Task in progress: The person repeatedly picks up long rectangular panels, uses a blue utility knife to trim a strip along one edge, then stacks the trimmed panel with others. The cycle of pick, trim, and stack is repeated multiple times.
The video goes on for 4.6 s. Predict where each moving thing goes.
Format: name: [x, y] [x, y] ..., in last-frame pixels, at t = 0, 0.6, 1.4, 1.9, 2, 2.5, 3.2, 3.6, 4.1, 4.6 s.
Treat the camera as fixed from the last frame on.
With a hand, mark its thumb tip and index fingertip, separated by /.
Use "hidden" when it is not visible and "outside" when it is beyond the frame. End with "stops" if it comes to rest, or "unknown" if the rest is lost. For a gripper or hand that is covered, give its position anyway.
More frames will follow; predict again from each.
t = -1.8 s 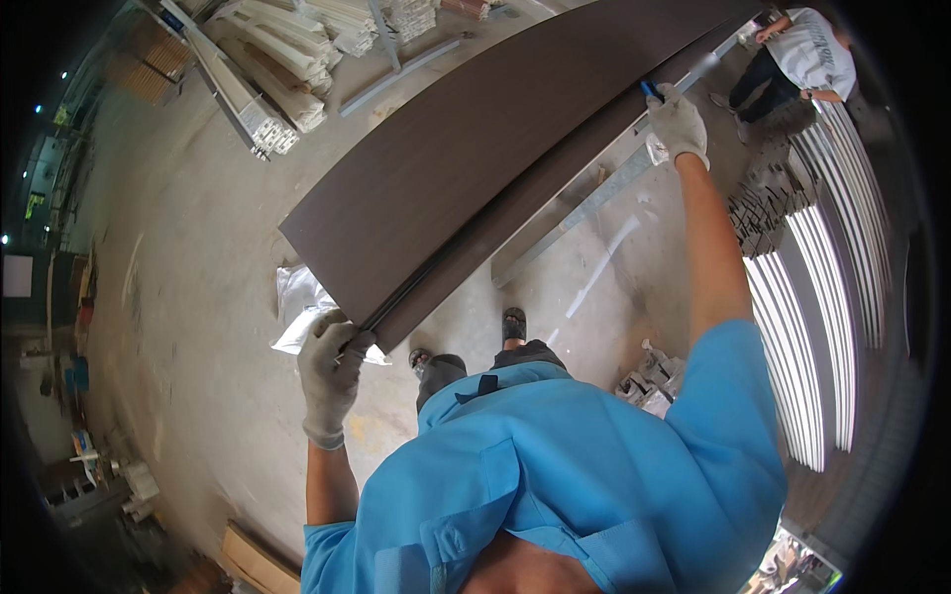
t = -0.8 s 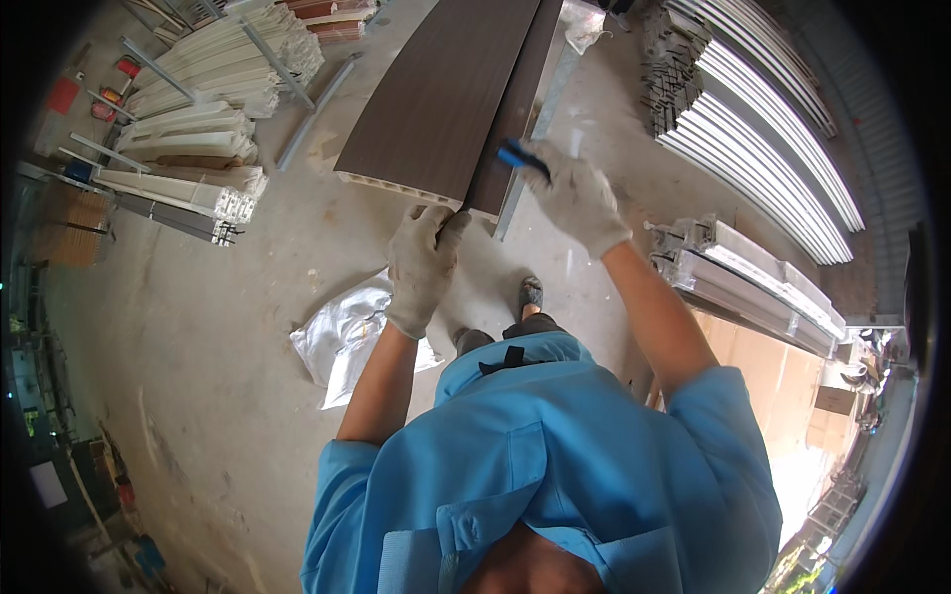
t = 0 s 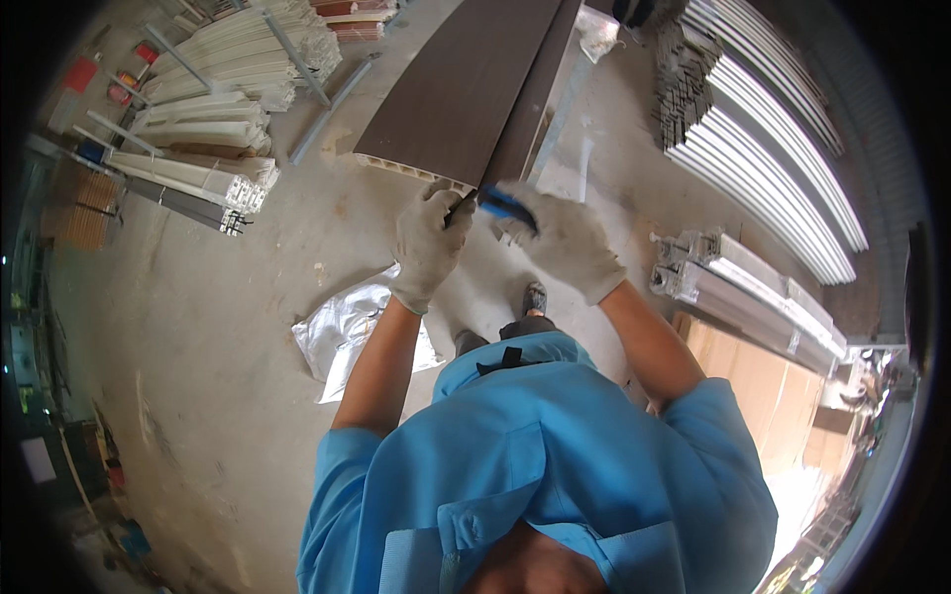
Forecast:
blue utility knife: [508, 206] [528, 117] [602, 245] [533, 272] [518, 274] [506, 270] [509, 305] [370, 375] [357, 379] [527, 283]
black rubber strip piece: [453, 212] [444, 217] [456, 254] [452, 263] [451, 271] [461, 272] [322, 337] [309, 374] stops
left hand: [469, 204]/[460, 205] [464, 211]/[451, 201] [498, 279]/[493, 256] [458, 269]/[462, 273] [455, 275]/[461, 283] [461, 281]/[472, 300] [291, 358]/[266, 351] [463, 337]/[459, 316] [422, 318]/[439, 307] [414, 361]/[425, 354]
right hand: [508, 214]/[515, 178] [474, 180]/[470, 156] [569, 282]/[543, 258] [537, 282]/[540, 262] [528, 278]/[533, 258] [530, 276]/[537, 266] [537, 295]/[554, 303] [447, 315]/[462, 329] [440, 319]/[442, 328] [565, 273]/[568, 276]

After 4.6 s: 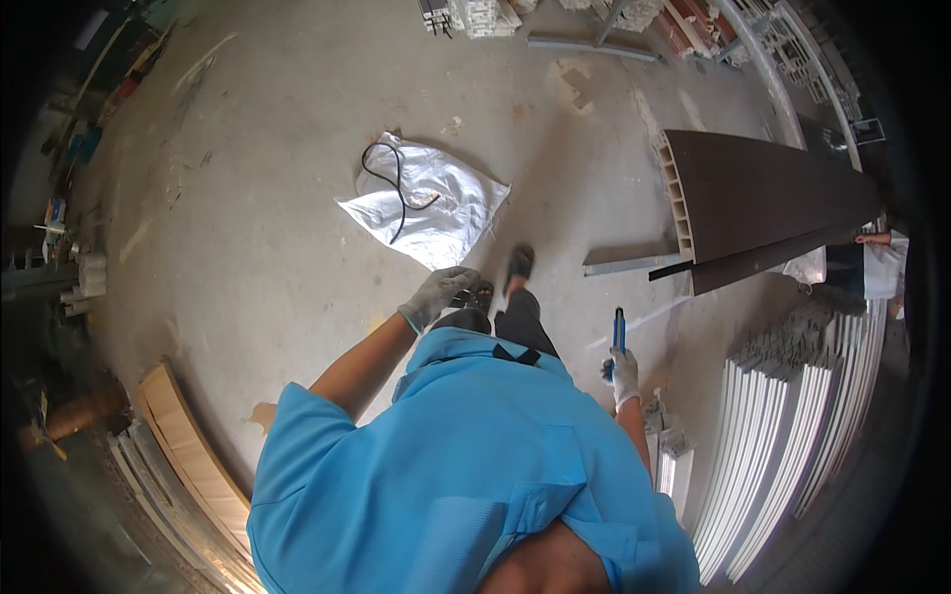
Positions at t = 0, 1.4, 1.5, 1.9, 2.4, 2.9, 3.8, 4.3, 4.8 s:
long dark brown panel: [773, 200] [773, 200] [773, 200] [773, 200] [773, 200] [773, 200] [783, 165] [799, 183] [809, 261]
blue utility knife: [618, 336] [705, 413] [712, 421] [757, 413] [815, 397] [831, 381] stops
left hand: [472, 273]/[480, 277] [798, 338]/[794, 331] [794, 346]/[789, 340] [801, 335]/[800, 334] [813, 301]/[811, 299] [826, 274]/[824, 269] [803, 142]/[777, 134] [850, 205]/[833, 186] [858, 312]/[848, 292]
right hand: [611, 347]/[609, 350] [685, 412]/[685, 407] [695, 418]/[694, 414] [744, 416]/[742, 411] [803, 397]/[800, 402] [822, 384]/[820, 389] [851, 210]/[839, 207] [854, 234]/[843, 221] [848, 324]/[841, 311]

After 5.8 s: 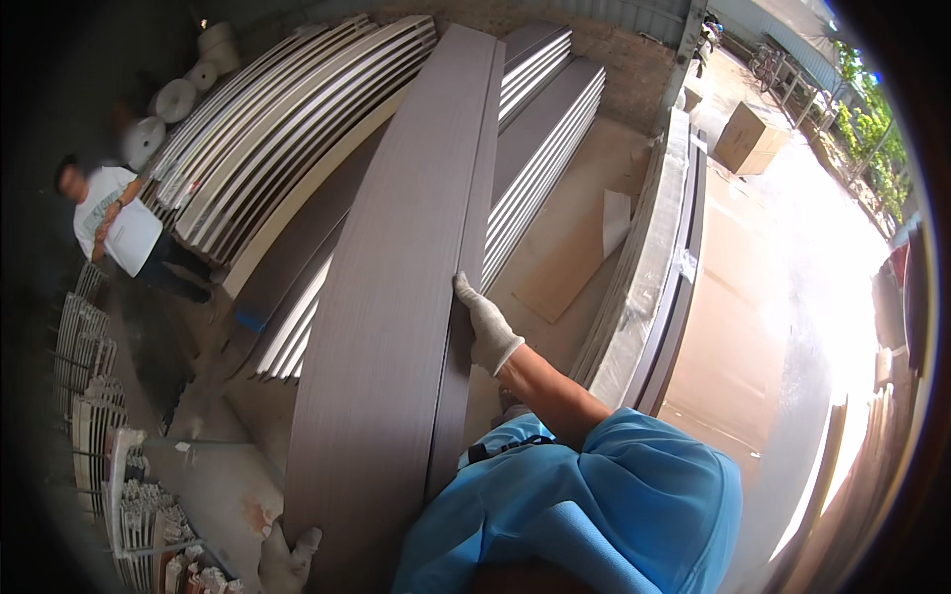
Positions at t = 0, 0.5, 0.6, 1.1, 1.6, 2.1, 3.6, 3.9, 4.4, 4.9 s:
long dark brown panel: [389, 334] [465, 163] [474, 146] [513, 90] [511, 95] [499, 134] [465, 158] [399, 227] [330, 323] [308, 338]
left hand: [317, 530]/[293, 515] [368, 321]/[345, 317] [377, 291]/[353, 289] [449, 193]/[418, 215] [459, 173]/[436, 189] [464, 189]/[447, 218] [479, 227]/[452, 223] [427, 308]/[415, 329] [344, 377]/[340, 392] [345, 379]/[346, 388]
right hand: [454, 273]/[434, 294] [531, 183]/[512, 199] [538, 175]/[521, 191] [562, 134]/[550, 146] [562, 128]/[553, 139] [551, 157]/[550, 172] [542, 157]/[550, 158] [472, 204]/[473, 204] [380, 338]/[382, 336] [379, 355]/[378, 346]

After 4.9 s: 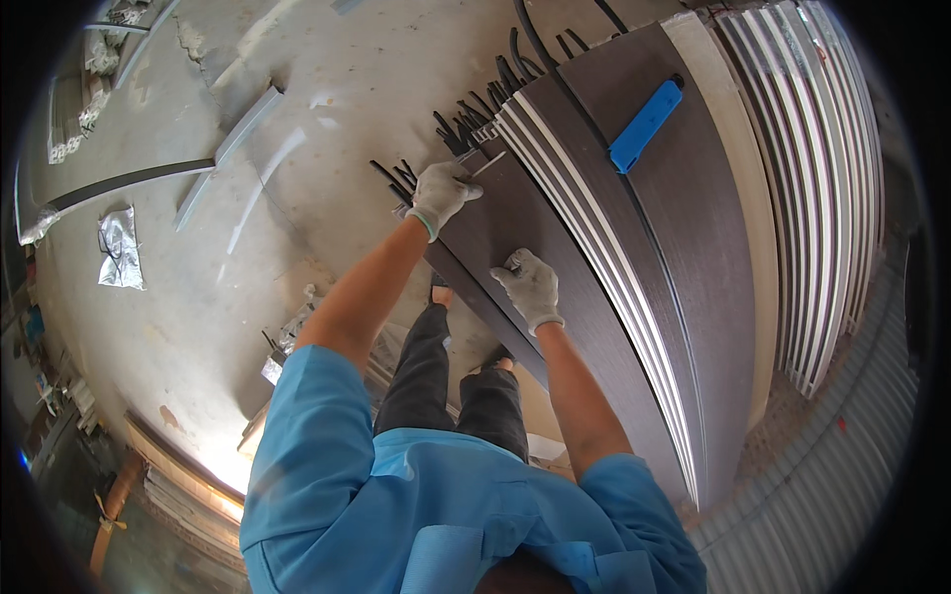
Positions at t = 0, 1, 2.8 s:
long dark brown panel: [553, 297] outside hidden
left hand: [478, 193]/[464, 180] [364, 375]/[354, 374] [207, 392]/[211, 388]

